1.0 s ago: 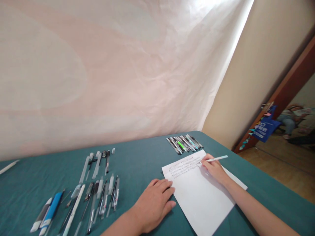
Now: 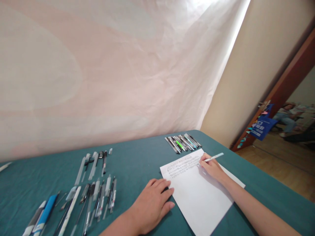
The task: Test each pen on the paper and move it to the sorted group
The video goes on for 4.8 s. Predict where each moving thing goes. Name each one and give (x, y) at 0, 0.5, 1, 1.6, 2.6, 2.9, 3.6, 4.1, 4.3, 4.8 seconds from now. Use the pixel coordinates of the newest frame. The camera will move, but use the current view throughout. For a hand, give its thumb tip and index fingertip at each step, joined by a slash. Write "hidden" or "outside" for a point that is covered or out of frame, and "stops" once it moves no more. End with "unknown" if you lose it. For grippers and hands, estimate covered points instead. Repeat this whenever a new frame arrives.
white pen with pale blue end: (212, 159) (211, 158) (212, 158) (213, 158) (122, 191) (142, 186) (147, 196) (141, 196) (141, 196) (144, 198)
small translucent pen cap: (110, 151) (110, 151) (110, 151) (110, 151) hidden hidden (137, 166) (138, 168) stops
right hand: (202, 162)/(203, 165) (202, 162)/(203, 164) (202, 163)/(203, 165) (203, 162)/(204, 164) (149, 170)/(146, 164) (150, 171)/(146, 166) (152, 185)/(142, 180) (150, 182)/(142, 180) (150, 182)/(144, 181) (150, 183)/(144, 186)

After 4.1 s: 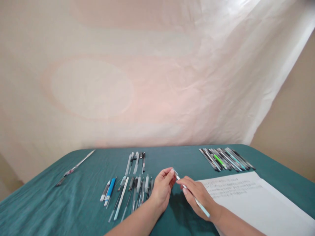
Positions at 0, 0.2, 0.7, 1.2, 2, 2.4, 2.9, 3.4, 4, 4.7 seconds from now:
white pen with pale blue end: (192, 195) (190, 196) (194, 198) (185, 185) (197, 156) (191, 164) stops
small translucent pen cap: (175, 172) (175, 172) (177, 173) (170, 169) (195, 149) (195, 152) stops
clear pen barrel: (151, 192) (151, 192) (151, 192) (151, 192) (151, 192) (151, 192) (151, 192) (151, 192) (159, 189) (169, 183)
left hand: (173, 171)/(173, 171) (174, 171)/(174, 172) (175, 173)/(175, 172) (170, 169)/(167, 168) (172, 171)/(169, 168) (178, 177)/(174, 171) (147, 177)/(148, 177) (146, 182)/(149, 179) (154, 187)/(155, 176) (156, 193)/(160, 181)
right hand: (186, 190)/(178, 185) (185, 190)/(179, 187) (185, 191)/(179, 191) (184, 196)/(179, 186) (207, 161)/(208, 163) (201, 162)/(203, 162) (163, 196)/(160, 193) (154, 214)/(141, 205) (155, 213)/(150, 206) (174, 189)/(167, 188)

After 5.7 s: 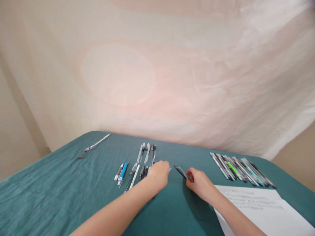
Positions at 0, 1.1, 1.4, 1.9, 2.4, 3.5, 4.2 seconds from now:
clear pen barrel: (186, 175) (181, 172) (180, 175) (179, 175) (179, 173) (180, 175) (180, 177)
black ink refill: (180, 171) (176, 163) (169, 153) (169, 154) (175, 162) (177, 164) (177, 165)
left hand: (162, 174)/(167, 171) (177, 155)/(176, 157) (167, 142)/(167, 146) (166, 142)/(166, 145) (176, 154)/(176, 157) (178, 155)/(178, 157) (178, 156)/(179, 158)
right hand: (190, 180)/(187, 177) (181, 175)/(179, 173) (180, 177)/(177, 176) (180, 178)/(176, 175) (180, 177)/(176, 173) (182, 178)/(175, 176) (182, 179)/(175, 177)

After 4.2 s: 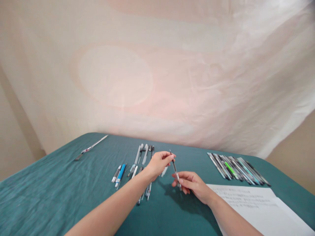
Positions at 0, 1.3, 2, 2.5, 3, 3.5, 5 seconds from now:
translucent pen grip tip: (164, 171) (164, 171) (164, 171) (164, 171) (164, 171) (164, 172) (162, 143)
left hand: (176, 156)/(176, 158) (168, 152)/(169, 151) (167, 148)/(166, 150) (168, 149)/(168, 152) (172, 156)/(172, 156) (168, 167)/(163, 166) (165, 145)/(166, 144)

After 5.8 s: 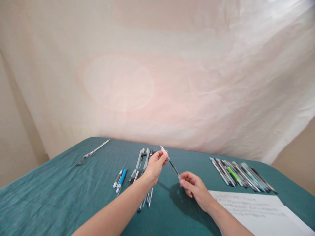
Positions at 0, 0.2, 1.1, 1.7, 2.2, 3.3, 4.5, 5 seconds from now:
translucent pen grip tip: (163, 151) (167, 155) (167, 159) (168, 162) (170, 164) (171, 165) (173, 166) (174, 163)
left hand: (168, 154)/(168, 153) (171, 158)/(171, 157) (172, 162)/(172, 161) (167, 157)/(169, 157) (167, 158)/(169, 158) (170, 160)/(172, 160) (172, 162)/(175, 161) (177, 165)/(179, 163)
right hand: (181, 180)/(181, 180) (182, 179)/(181, 179) (183, 174)/(179, 173) (184, 173)/(180, 178) unknown

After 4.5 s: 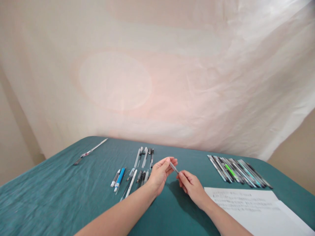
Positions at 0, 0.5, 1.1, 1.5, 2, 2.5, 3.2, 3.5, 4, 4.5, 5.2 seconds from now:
clear pen barrel: (178, 172) (179, 171) (178, 170) (178, 170) (184, 173) (192, 174) (268, 200) (288, 210) (314, 214) (305, 211) (305, 211)
black ink refill: (175, 169) (177, 168) (174, 167) (175, 168) (178, 169) (184, 171) (261, 199) (275, 205) (295, 209) (291, 210) (290, 210)
translucent pen grip tip: (171, 165) (172, 161) (164, 160) (164, 161) (167, 164) (172, 166) (241, 193) (258, 197) (273, 202) (272, 208) (271, 208)
left hand: (170, 160)/(173, 159) (175, 163)/(177, 161) (166, 160)/(167, 158) (167, 161)/(167, 159) (172, 162)/(172, 166) (177, 165)/(181, 171) outside/(228, 228) outside/(229, 229) outside/(229, 229) stops
right hand: (180, 173)/(178, 181) (182, 172)/(179, 181) (187, 175)/(179, 167) (186, 174)/(180, 168) (180, 180)/(178, 165) (184, 174)/(179, 167) (242, 190)/(239, 192) (255, 198)/(253, 197) (272, 201)/(274, 205) (272, 205)/(276, 213) (271, 205)/(275, 213)

